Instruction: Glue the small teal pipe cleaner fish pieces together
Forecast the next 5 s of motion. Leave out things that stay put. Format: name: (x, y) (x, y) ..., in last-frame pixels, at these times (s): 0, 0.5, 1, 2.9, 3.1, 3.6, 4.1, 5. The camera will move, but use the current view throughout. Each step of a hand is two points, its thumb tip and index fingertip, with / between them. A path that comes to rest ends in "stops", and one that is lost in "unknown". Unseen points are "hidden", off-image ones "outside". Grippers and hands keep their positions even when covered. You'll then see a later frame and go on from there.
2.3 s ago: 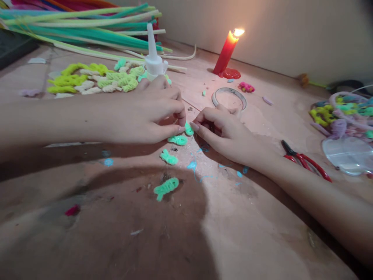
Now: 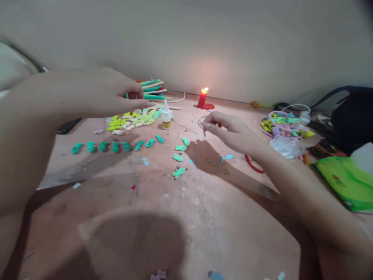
small glue bottle with yellow label: (167, 117) (167, 117) (167, 117) (185, 140) (191, 145) (189, 137) (191, 116) (190, 123)
mint green pipe cleaner fish: hidden hidden hidden (165, 153) (166, 149) (167, 149) (170, 145) (173, 145)
left hand: (149, 102)/(133, 103) (154, 114)/(154, 113) (157, 110)/(154, 111) (168, 143)/(164, 155) (171, 147)/(164, 164) (167, 142)/(155, 161) (170, 140)/(159, 154) (173, 140)/(163, 157)
right hand: (204, 123)/(207, 132) (184, 165)/(187, 168) (186, 155)/(187, 159) (168, 151)/(178, 140) (172, 151)/(183, 144) (174, 154)/(177, 133) (181, 113)/(184, 120) (180, 111)/(188, 127)

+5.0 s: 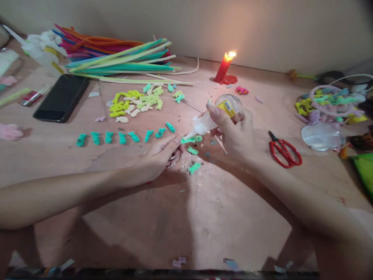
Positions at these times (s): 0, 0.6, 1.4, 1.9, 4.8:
small glue bottle with yellow label: (216, 117) (214, 118) (223, 146) (225, 158) (219, 163)
mint green pipe cleaner fish: (188, 140) (189, 141) (191, 150) (192, 156) hidden
left hand: (189, 135)/(177, 153) (184, 138)/(182, 153) (186, 142)/(177, 161) (185, 147)/(174, 167) unknown
right hand: (206, 103)/(211, 120) (207, 106)/(207, 121) (214, 152)/(217, 146) (218, 169)/(217, 159) (216, 147)/(218, 170)

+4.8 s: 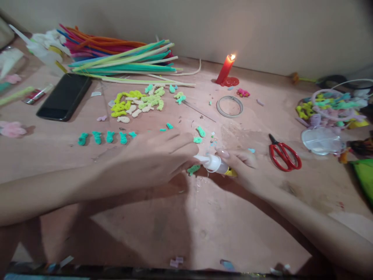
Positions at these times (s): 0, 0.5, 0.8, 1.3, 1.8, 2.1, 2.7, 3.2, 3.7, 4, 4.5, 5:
small glue bottle with yellow label: (218, 165) (215, 164) (217, 160) (214, 162) (211, 161) (210, 159) (210, 158) (208, 155) (208, 157) (209, 157) (216, 146) (223, 145)
right hand: (215, 149)/(217, 172) (204, 171)/(208, 165) (208, 163)/(210, 163) (204, 170)/(206, 161) (201, 170)/(206, 159) (201, 168)/(206, 159) (204, 165)/(204, 157) (203, 162)/(202, 153) (201, 167)/(205, 152) (201, 167)/(205, 152) (222, 147)/(213, 151) (233, 141)/(219, 153)

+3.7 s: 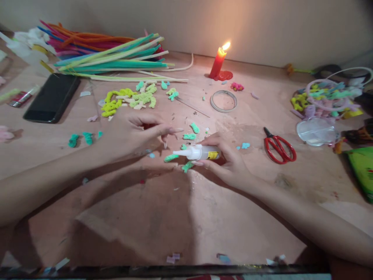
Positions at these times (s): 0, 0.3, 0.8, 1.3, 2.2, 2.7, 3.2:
small glue bottle with yellow label: (200, 153) (201, 153) (209, 142) (215, 140) (212, 143) (228, 130) (219, 141)
left hand: (177, 125)/(169, 139) (177, 99)/(164, 107) (175, 97)/(165, 100) (194, 77)/(198, 79) (186, 88)/(173, 96) (201, 123)/(198, 147) (206, 127)/(201, 165)
right hand: (194, 163)/(197, 148) (194, 164)/(198, 148) (214, 142)/(206, 147) (224, 135)/(213, 149) (219, 137)/(215, 154) (217, 139)/(216, 141) (200, 155)/(208, 142)

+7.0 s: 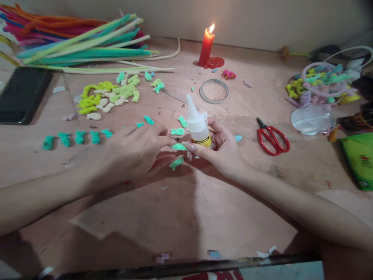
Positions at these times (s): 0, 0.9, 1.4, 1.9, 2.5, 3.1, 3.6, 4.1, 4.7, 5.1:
small glue bottle with yellow label: (199, 128) (195, 130) (221, 130) (215, 124) (209, 132) (210, 131) hidden (163, 93) (158, 79) (168, 78)
mint green pipe cleaner fish: hidden (178, 150) (177, 144) (180, 145) (179, 147) (181, 147) (178, 139) (177, 138) (177, 136) (176, 135)
right hand: (183, 149)/(196, 128) (182, 149)/(193, 129) (197, 127)/(217, 136) (195, 122)/(205, 125) (199, 123)/(200, 124) (196, 123)/(202, 123) (161, 5)/(189, 83) unknown

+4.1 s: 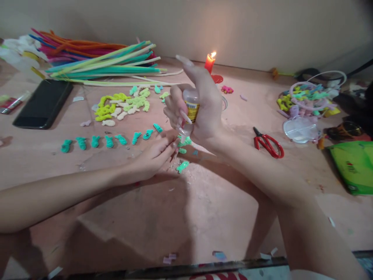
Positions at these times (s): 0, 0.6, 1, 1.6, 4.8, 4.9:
small glue bottle with yellow label: (189, 109) (182, 98) (190, 96) (192, 105) (159, 99) (159, 99)
mint green pipe cleaner fish: (184, 143) (184, 142) (183, 141) (183, 140) (180, 134) (179, 133)
left hand: (176, 142)/(174, 154) (176, 142)/(170, 154) (176, 140)/(173, 152) (176, 141)/(173, 152) (170, 136)/(170, 149) (170, 135)/(169, 149)
right hand: (171, 26)/(187, 110) (170, 53)/(180, 95) (177, 96)/(170, 95) (173, 109)/(178, 108) (176, 104)/(179, 94) (189, 104)/(192, 110)

